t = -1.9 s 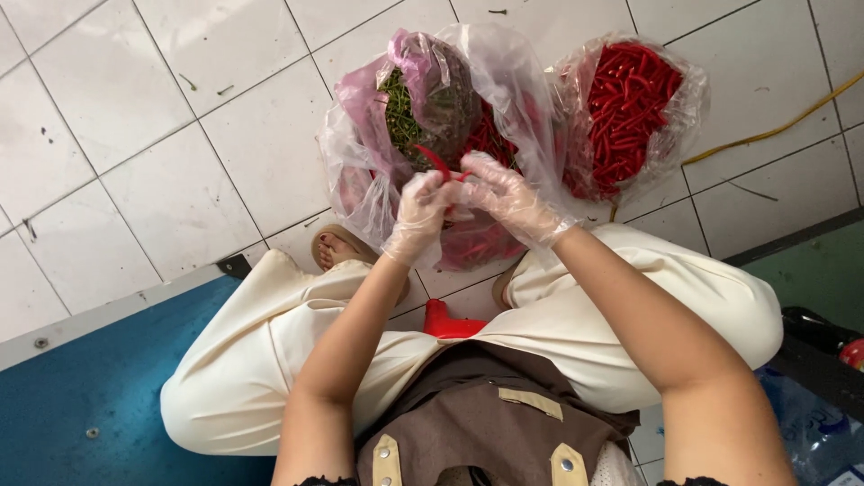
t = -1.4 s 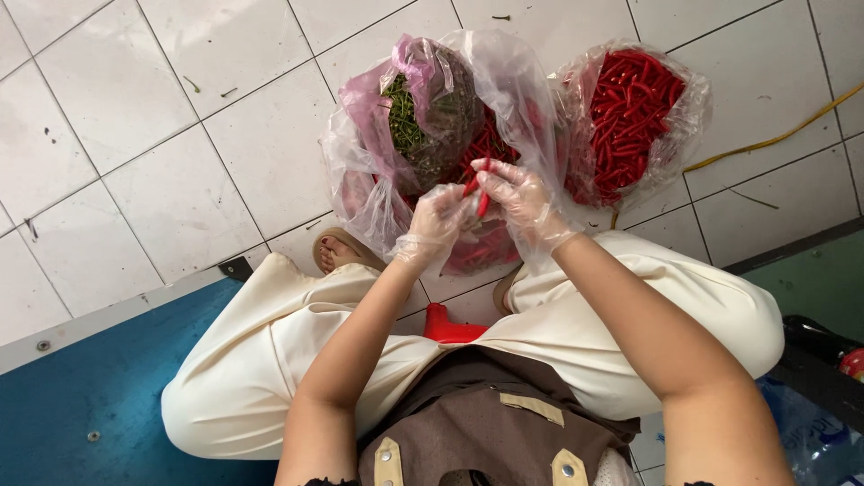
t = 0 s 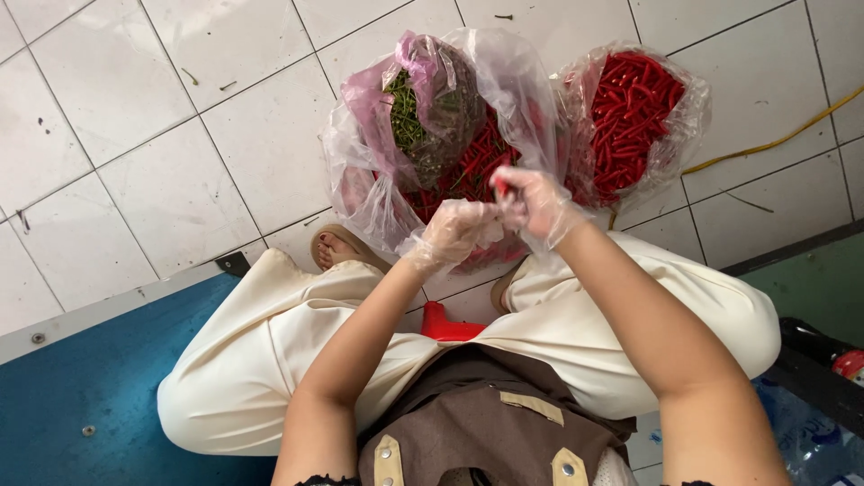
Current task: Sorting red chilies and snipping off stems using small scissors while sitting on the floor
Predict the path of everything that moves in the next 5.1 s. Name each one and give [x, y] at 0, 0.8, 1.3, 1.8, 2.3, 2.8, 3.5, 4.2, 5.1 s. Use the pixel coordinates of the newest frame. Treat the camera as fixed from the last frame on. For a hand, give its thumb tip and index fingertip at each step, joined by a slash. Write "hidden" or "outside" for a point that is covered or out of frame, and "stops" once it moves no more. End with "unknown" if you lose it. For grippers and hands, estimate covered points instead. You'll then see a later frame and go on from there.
bunch of red chilies: [504, 188] [522, 183] [521, 179] [618, 135] hidden hidden hidden hidden hidden
bunch of red chilies: hidden hidden hidden hidden hidden hidden [531, 168] [525, 198] [494, 179]
left hand: [488, 214]/[497, 213] [493, 206]/[488, 207] [499, 213]/[498, 225] [414, 117]/[407, 111] [386, 128]/[389, 131] [412, 145]/[414, 148] [482, 177]/[482, 172] [510, 230]/[493, 242] [471, 160]/[468, 145]
right hand: [496, 171]/[502, 186] [544, 156]/[525, 165] [531, 161]/[516, 165] [627, 109]/[620, 118] [487, 155]/[494, 158] [479, 190]/[488, 194] [519, 173]/[523, 176] [526, 218]/[536, 215] [496, 195]/[498, 190]

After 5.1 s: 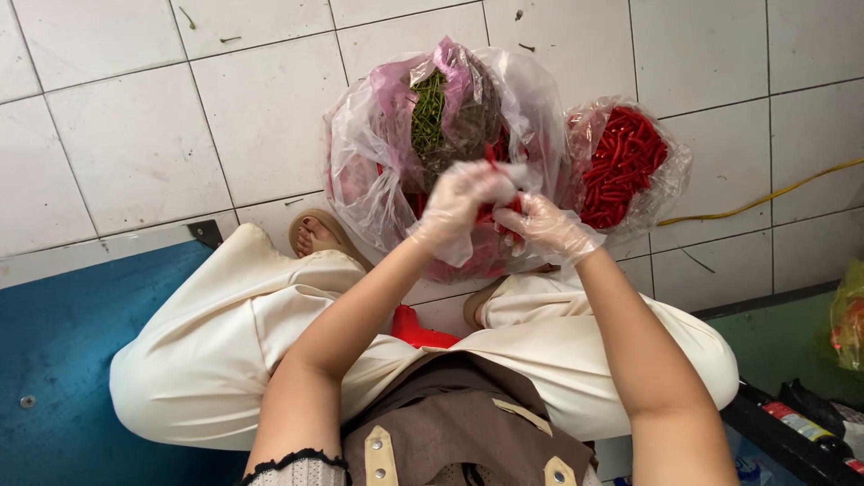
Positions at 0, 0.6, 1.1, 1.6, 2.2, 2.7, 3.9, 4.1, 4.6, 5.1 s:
bunch of red chilies: [505, 200] [525, 190] [535, 197] [522, 185] [530, 176] [507, 192] hidden hidden hidden hidden
bunch of red chilies: hidden hidden hidden hidden hidden hidden hidden hidden [523, 212] [505, 191]
left hand: [494, 178]/[490, 164] [496, 195]/[492, 197] [512, 193]/[514, 193] [514, 213]/[517, 197] [506, 200]/[510, 195] [521, 235]/[522, 229] [436, 122]/[444, 116] [452, 144]/[457, 136] [507, 216]/[510, 209] [481, 181]/[478, 184]
right hand: [500, 214]/[501, 211] [514, 179]/[512, 175] [532, 173]/[530, 177] [523, 167]/[516, 168] [541, 157]/[530, 156] [515, 171]/[504, 176] [492, 206]/[508, 210] [492, 227]/[502, 231] [504, 234]/[504, 227] [490, 207]/[497, 208]

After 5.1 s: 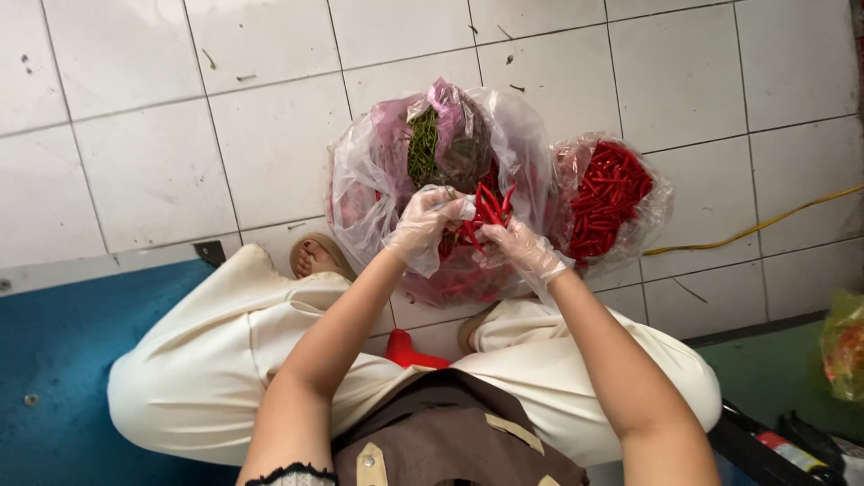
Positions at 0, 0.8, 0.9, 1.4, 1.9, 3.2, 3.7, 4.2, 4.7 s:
bunch of red chilies: [490, 212] [512, 209] [511, 209] [503, 221] [513, 217] hidden hidden hidden hidden
left hand: [468, 200]/[465, 203] [482, 207]/[481, 205] [480, 206]/[481, 206] [481, 233]/[485, 229] [500, 245]/[502, 243] [413, 147]/[421, 140] [413, 144]/[424, 137] [489, 232]/[488, 219] [481, 205]/[486, 196]
right hand: [476, 226]/[483, 228] [511, 197]/[500, 202] [513, 197]/[503, 202] [494, 200]/[493, 220] [513, 194]/[507, 202] [463, 250]/[468, 239] [477, 227]/[480, 231] [496, 217]/[495, 217] [512, 195]/[507, 203]

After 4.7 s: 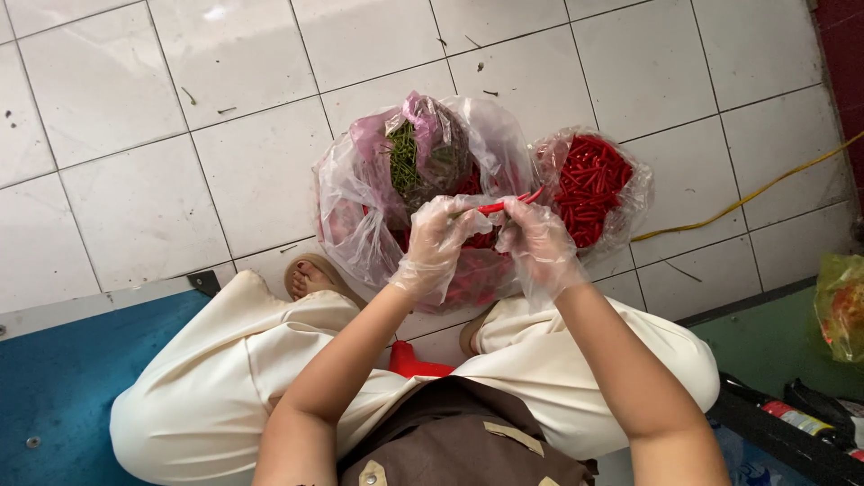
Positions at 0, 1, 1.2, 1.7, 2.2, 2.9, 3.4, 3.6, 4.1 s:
bunch of red chilies: [510, 204] [540, 203] [524, 201] [496, 223] [587, 184] hidden hidden hidden hidden
bunch of red chilies: hidden hidden hidden hidden hidden hidden [489, 216] [506, 213] [488, 192]
left hand: [478, 215]/[482, 205] [481, 228]/[484, 223] [480, 225]/[472, 214] [489, 228]/[488, 229] [413, 176]/[411, 185] [400, 154]/[407, 148] [432, 193]/[438, 184] [472, 210]/[466, 202] [488, 218]/[472, 208]
right hand: [509, 200]/[504, 208] [543, 188]/[539, 196] [533, 180]/[521, 188] [503, 203]/[489, 215] [600, 172]/[588, 178] [447, 243]/[481, 234] [480, 229]/[481, 221] [493, 224]/[493, 213] [476, 210]/[481, 198]

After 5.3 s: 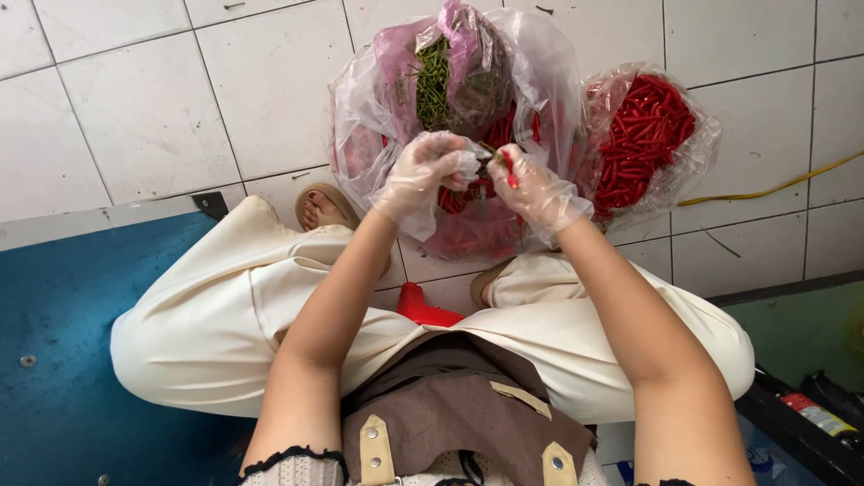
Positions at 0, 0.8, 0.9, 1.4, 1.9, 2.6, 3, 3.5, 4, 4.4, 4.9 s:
bunch of red chilies: [506, 167] [496, 191] [495, 193] [553, 146] [564, 144] [543, 144] [525, 157] [519, 155] [528, 152] [518, 156] [553, 144]
left hand: [469, 154]/[466, 146] [477, 165]/[480, 164] [478, 165]/[480, 161] [486, 190]/[487, 177] [490, 170]/[489, 165] [509, 194]/[519, 183] [518, 199]/[499, 187] [510, 199]/[517, 202] [490, 161]/[491, 149] [491, 173]/[509, 165] [478, 141]/[466, 94]
right hand: [492, 173]/[497, 159] [485, 190]/[487, 178] [480, 191]/[482, 179] [551, 121]/[546, 119] [579, 110]/[558, 116] [533, 127]/[524, 148] [525, 139]/[507, 149] [506, 151]/[500, 159] [537, 133]/[526, 136] [497, 144]/[499, 144] [575, 117]/[559, 124]

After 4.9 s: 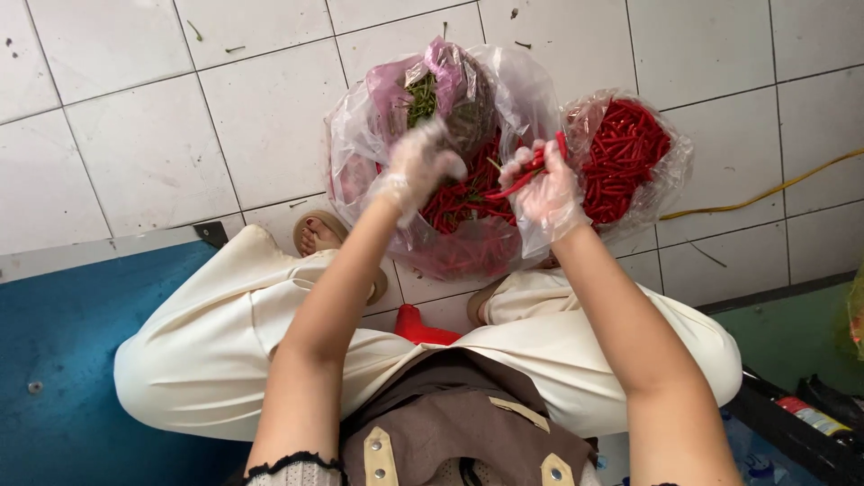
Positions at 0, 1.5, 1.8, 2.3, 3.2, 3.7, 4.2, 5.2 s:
bunch of red chilies: [536, 165] [506, 165] [516, 170] [514, 172] [505, 185] [599, 161] hidden hidden
left hand: [464, 164]/[452, 122] [476, 197]/[473, 188] [482, 182]/[489, 165] [501, 218]/[501, 208] [495, 221]/[496, 225] [426, 125]/[414, 104] [420, 201]/[440, 198] [477, 220]/[483, 198]
right hand: [555, 140]/[540, 146] [479, 158]/[486, 171] [517, 150]/[507, 167] [516, 142]/[499, 163] [502, 160]/[493, 178] [612, 139]/[602, 146] [517, 151]/[508, 149] [492, 222]/[500, 216]

